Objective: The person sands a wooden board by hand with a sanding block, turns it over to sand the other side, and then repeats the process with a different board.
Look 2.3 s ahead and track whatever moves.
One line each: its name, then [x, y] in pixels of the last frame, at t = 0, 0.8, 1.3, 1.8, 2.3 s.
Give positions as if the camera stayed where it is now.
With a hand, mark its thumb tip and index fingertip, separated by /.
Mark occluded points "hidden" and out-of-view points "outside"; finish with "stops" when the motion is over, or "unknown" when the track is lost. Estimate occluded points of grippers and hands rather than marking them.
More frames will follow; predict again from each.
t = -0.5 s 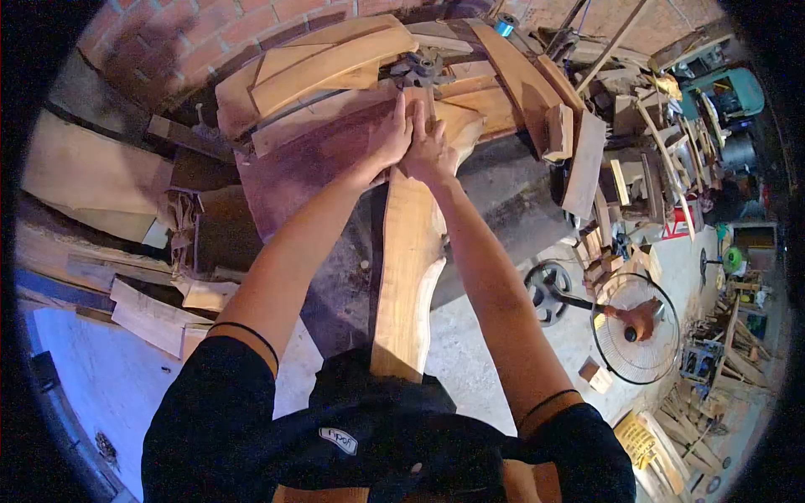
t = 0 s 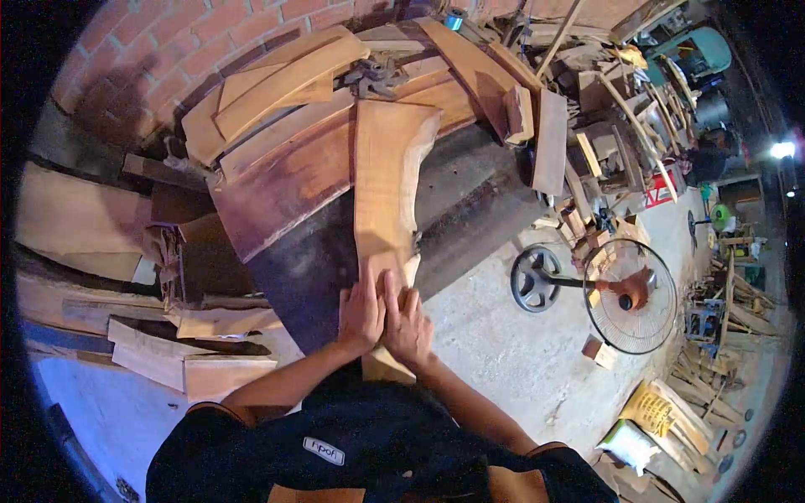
long wooden board with a wavy pale edge: [386, 224] [387, 231] [410, 269] [304, 228] [131, 285]
reddish-brown sanding block: [385, 277] [484, 153] [485, 162] stops
left hand: [384, 293]/[366, 257] [375, 282]/[343, 250] [401, 311]/[397, 299] [293, 273]/[290, 263] [137, 311]/[139, 300]
right hand: [389, 310]/[393, 270] [471, 183]/[489, 155] [404, 361]/[410, 357] [369, 370]/[367, 365] [413, 329]/[412, 324]

